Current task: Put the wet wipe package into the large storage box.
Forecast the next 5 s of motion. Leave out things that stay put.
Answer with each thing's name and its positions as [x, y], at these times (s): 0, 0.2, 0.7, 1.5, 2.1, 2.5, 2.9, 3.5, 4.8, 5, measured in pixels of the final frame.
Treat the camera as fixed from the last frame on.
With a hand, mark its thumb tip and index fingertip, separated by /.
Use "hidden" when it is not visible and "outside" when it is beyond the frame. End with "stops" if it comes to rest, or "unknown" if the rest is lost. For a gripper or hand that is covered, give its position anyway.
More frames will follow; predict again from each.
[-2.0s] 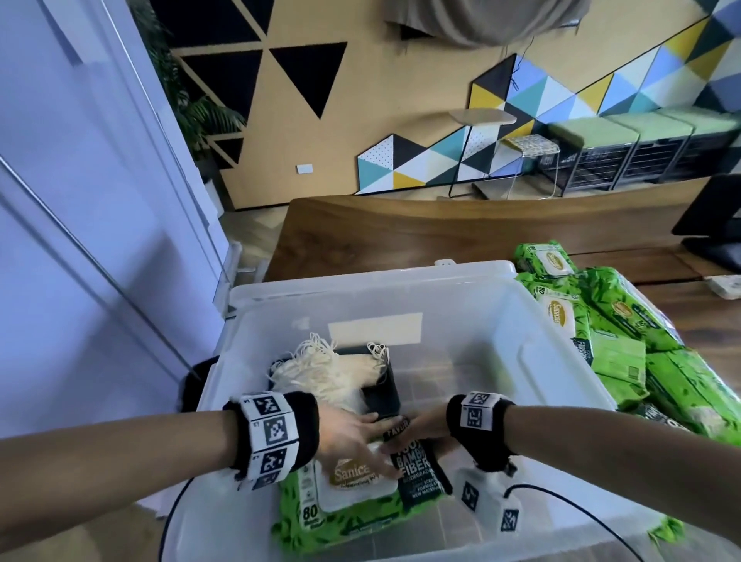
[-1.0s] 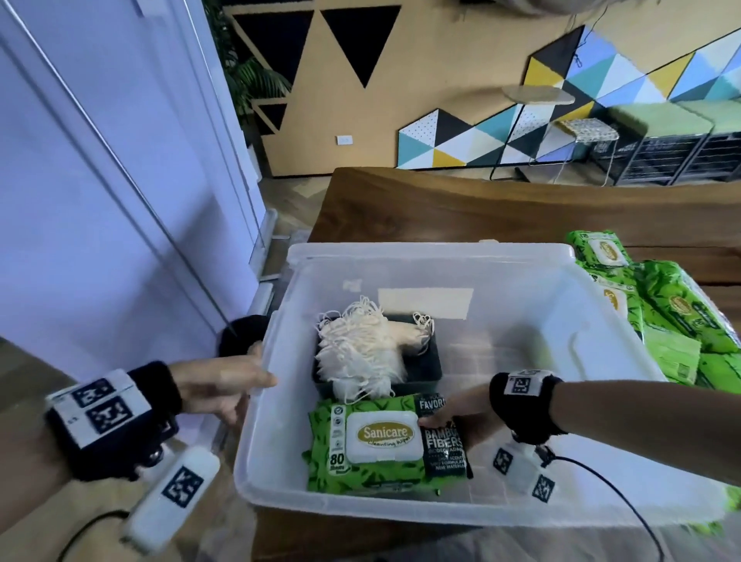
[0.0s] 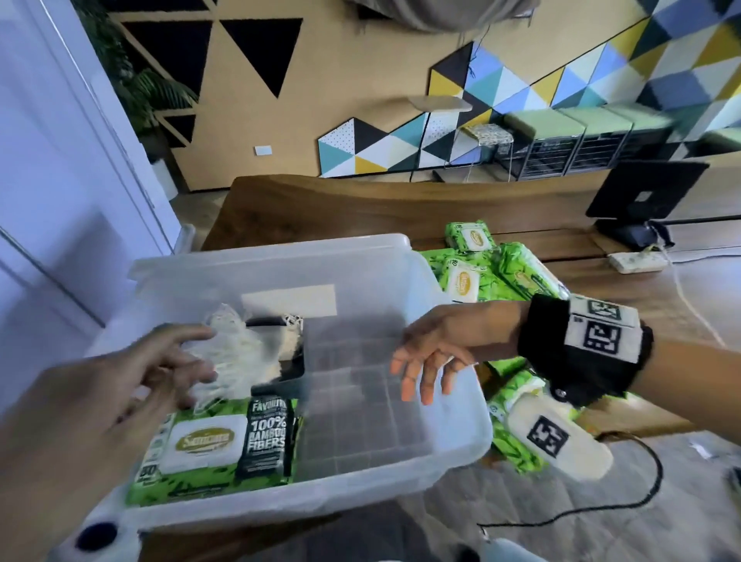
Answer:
large green Sanicare wipes pack: [462, 284] [462, 284] [462, 284] [499, 239] [401, 260] [370, 300] [362, 310] [365, 322] [374, 295] [374, 295]
large green Sanicare wipes pack: [515, 423] [515, 423] [515, 423] [515, 423] [515, 423] [515, 423] [515, 423] [534, 408] [452, 210] [438, 274]
left hand: [260, 470]/[284, 418] [467, 483]/[455, 423] [445, 411]/[469, 379] [447, 206]/[422, 151] [418, 258]/[417, 219] [379, 304]/[370, 274] [369, 313]/[362, 280] [365, 314]/[360, 290] [413, 253]/[393, 204] [389, 323]/[373, 264]
right hand: [405, 355]/[410, 372] [491, 350]/[489, 359] [460, 287]/[466, 313] [518, 268]/[513, 271] [452, 245]/[447, 206] [523, 372]/[522, 372] [526, 416]/[534, 430] [518, 416]/[515, 448] [489, 328]/[492, 299] [449, 354]/[450, 306]

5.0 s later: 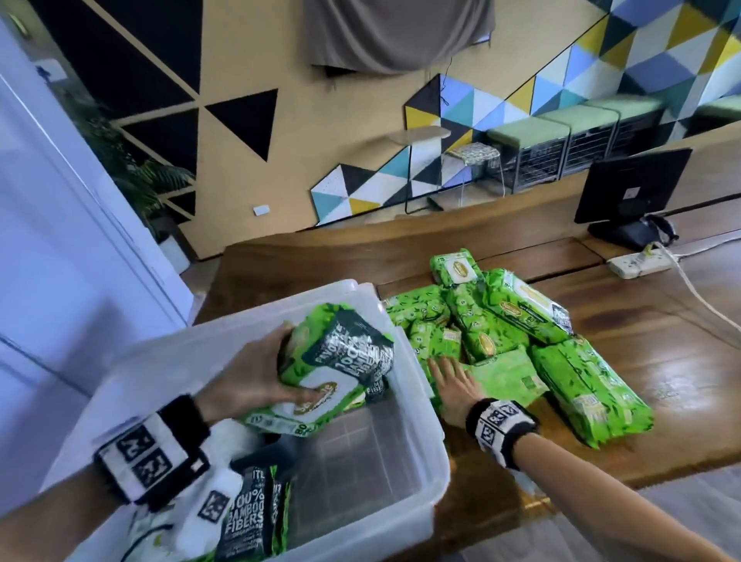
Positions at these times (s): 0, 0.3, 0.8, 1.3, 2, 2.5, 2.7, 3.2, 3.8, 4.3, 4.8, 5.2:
large green Sanicare wipes pack: [330, 371] [345, 383] [349, 390] [357, 409] stops
large green Sanicare wipes pack: [434, 345] [434, 345] [426, 338] [472, 274] [331, 349] [329, 432] [348, 440] [356, 447] [350, 437] stops
large green Sanicare wipes pack: [591, 389] [591, 389] [591, 389] [591, 389] [591, 389] [591, 389] [591, 389] [587, 383] [597, 397] [450, 285] [320, 378] [359, 463]
left hand: [332, 405]/[317, 338] [348, 420]/[334, 362] [350, 415]/[342, 358] [348, 406]/[332, 374] [354, 369]/[352, 301] [352, 460]/[332, 379] [363, 458]/[353, 382] [363, 454]/[359, 387] [358, 440]/[354, 373] [414, 287]/[423, 285] [319, 399]/[318, 353] [355, 488]/[344, 431]
right hand: [440, 406]/[433, 352] [436, 431]/[423, 376] [444, 341]/[429, 318] [530, 282]/[511, 264] [463, 304]/[445, 298] [574, 408]/[592, 398] [550, 401]/[609, 368] [560, 416]/[607, 377] [645, 400]/[599, 402] [495, 287]/[433, 283] [498, 342]/[488, 337] [548, 298]/[545, 278]

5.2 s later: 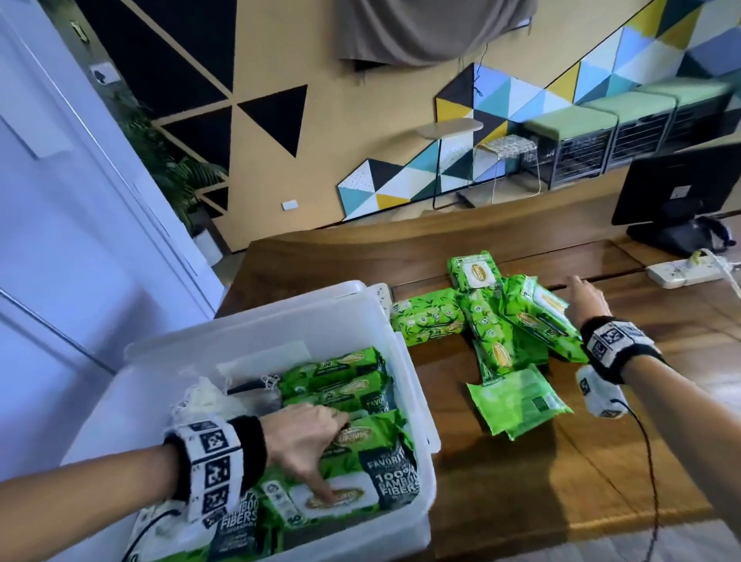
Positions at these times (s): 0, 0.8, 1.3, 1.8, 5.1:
large green Sanicare wipes pack: [342, 481] [357, 496] [355, 498] [343, 470] [343, 470]
large green Sanicare wipes pack: [544, 316] [539, 317] [551, 327] [529, 315] [278, 524]
left hand: [341, 504]/[336, 442] [351, 524]/[371, 417] [348, 531]/[371, 418] [354, 397]/[352, 332] [356, 438]/[384, 427]
right hand: [570, 309]/[567, 288] [546, 330]/[553, 290] [543, 351]/[559, 304] [515, 313]/[524, 262] [340, 473]/[335, 498]

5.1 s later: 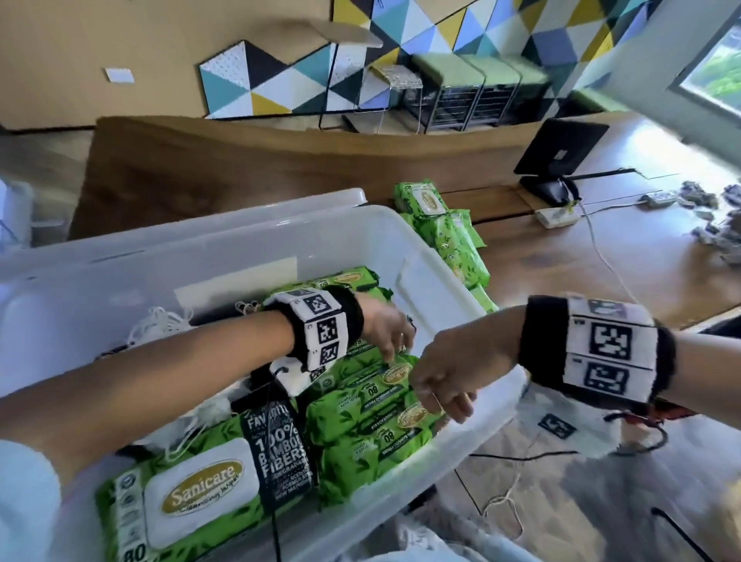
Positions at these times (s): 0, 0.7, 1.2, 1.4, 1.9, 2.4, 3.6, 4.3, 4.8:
large green Sanicare wipes pack: [441, 255] [441, 255] [461, 209] [494, 182] [476, 152] [357, 188] [333, 272] [338, 283] [338, 283]
large green Sanicare wipes pack: [415, 234] [415, 234] [415, 234] [415, 234] [415, 234] [415, 234] [423, 202] [490, 155] [388, 189]
left hand: [393, 357]/[409, 343] [419, 238]/[432, 210] [534, 148]/[426, 96] [554, 146]/[433, 122] [558, 125]/[473, 109] [437, 191]/[349, 149] [350, 284]/[346, 282] [361, 280]/[358, 296] [330, 216]/[357, 247]
right hand: [443, 387]/[439, 410] [436, 265]/[474, 232] [492, 200]/[469, 204] [563, 175]/[516, 179] [510, 176]/[473, 180] [417, 246]/[415, 251] [422, 198]/[433, 210] [523, 128]/[479, 137] [500, 192]/[440, 114]

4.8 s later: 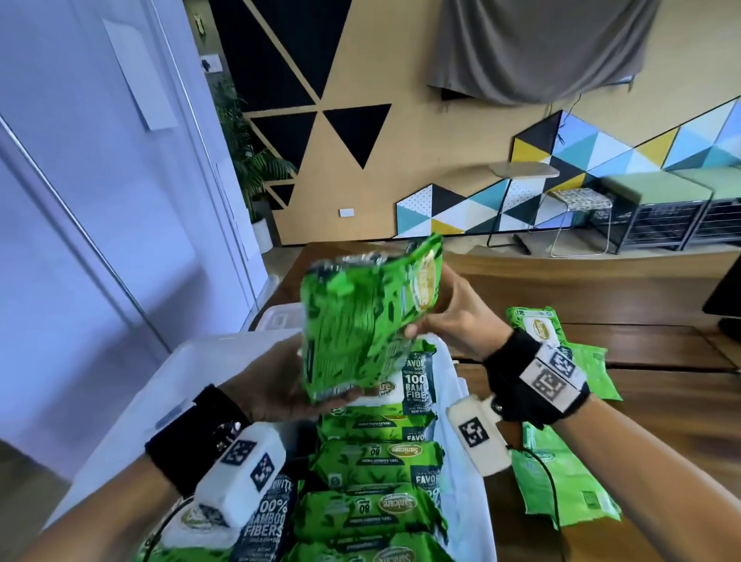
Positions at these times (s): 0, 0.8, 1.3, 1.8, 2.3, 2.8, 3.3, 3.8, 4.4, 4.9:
large green Sanicare wipes pack: [368, 315] [358, 467] [369, 475] [374, 471] [372, 449] stops
large green Sanicare wipes pack: [538, 328] [538, 328] [538, 328] [538, 328] [538, 328] [540, 328] [524, 311] [466, 344] [328, 448] [315, 507]
left hand: [333, 329]/[364, 358] [328, 479]/[341, 466] [338, 486]/[346, 480] [341, 481]/[349, 460] [327, 399]/[313, 399] [396, 342]/[387, 312] [497, 255]/[432, 248] [455, 331]/[434, 327] [317, 400]/[328, 394] [370, 435]/[377, 425]
right hand: [400, 332]/[392, 266] [381, 371]/[366, 341] [378, 343]/[375, 354] [390, 351]/[360, 346] [556, 383]/[566, 381] [502, 348]/[552, 328] [513, 333]/[541, 282] [507, 424]/[479, 291] [386, 530]/[341, 381] [347, 546]/[335, 442]

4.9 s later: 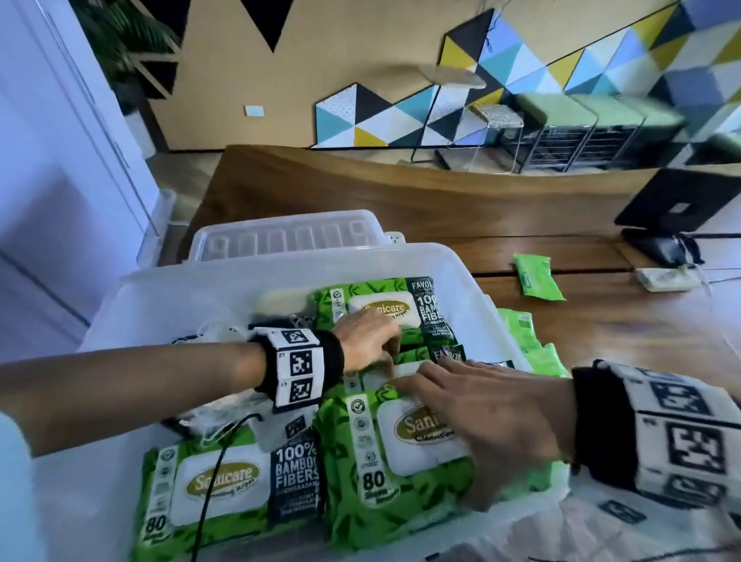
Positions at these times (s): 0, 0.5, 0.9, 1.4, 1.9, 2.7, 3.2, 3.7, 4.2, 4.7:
large green Sanicare wipes pack: [405, 452] [371, 457] [371, 448] [389, 461] [553, 449] stops
small light green wipes packet: [546, 362] [546, 362] [546, 362] [546, 362] [546, 362] [546, 362] [546, 362] [546, 362] [533, 387] [519, 390]
small light green wipes packet: hidden hidden hidden hidden hidden hidden hidden hidden [584, 368] [558, 375]
left hand: [394, 362]/[395, 350] [383, 360]/[411, 319] [327, 390]/[445, 370] [337, 409]/[445, 340] [365, 474]/[423, 397] [377, 470]/[428, 390] [662, 340]/[680, 283] [589, 417]/[560, 399] [538, 383]/[520, 383] [516, 389]/[507, 380]
right hand: [447, 481]/[391, 379] [434, 536]/[408, 410] [456, 499]/[419, 380] [445, 484]/[428, 413] [437, 423]/[419, 407] [553, 376]/[542, 347] [556, 397]/[527, 344] [533, 386]/[510, 346] [536, 377]/[528, 373] [551, 365]/[560, 344]

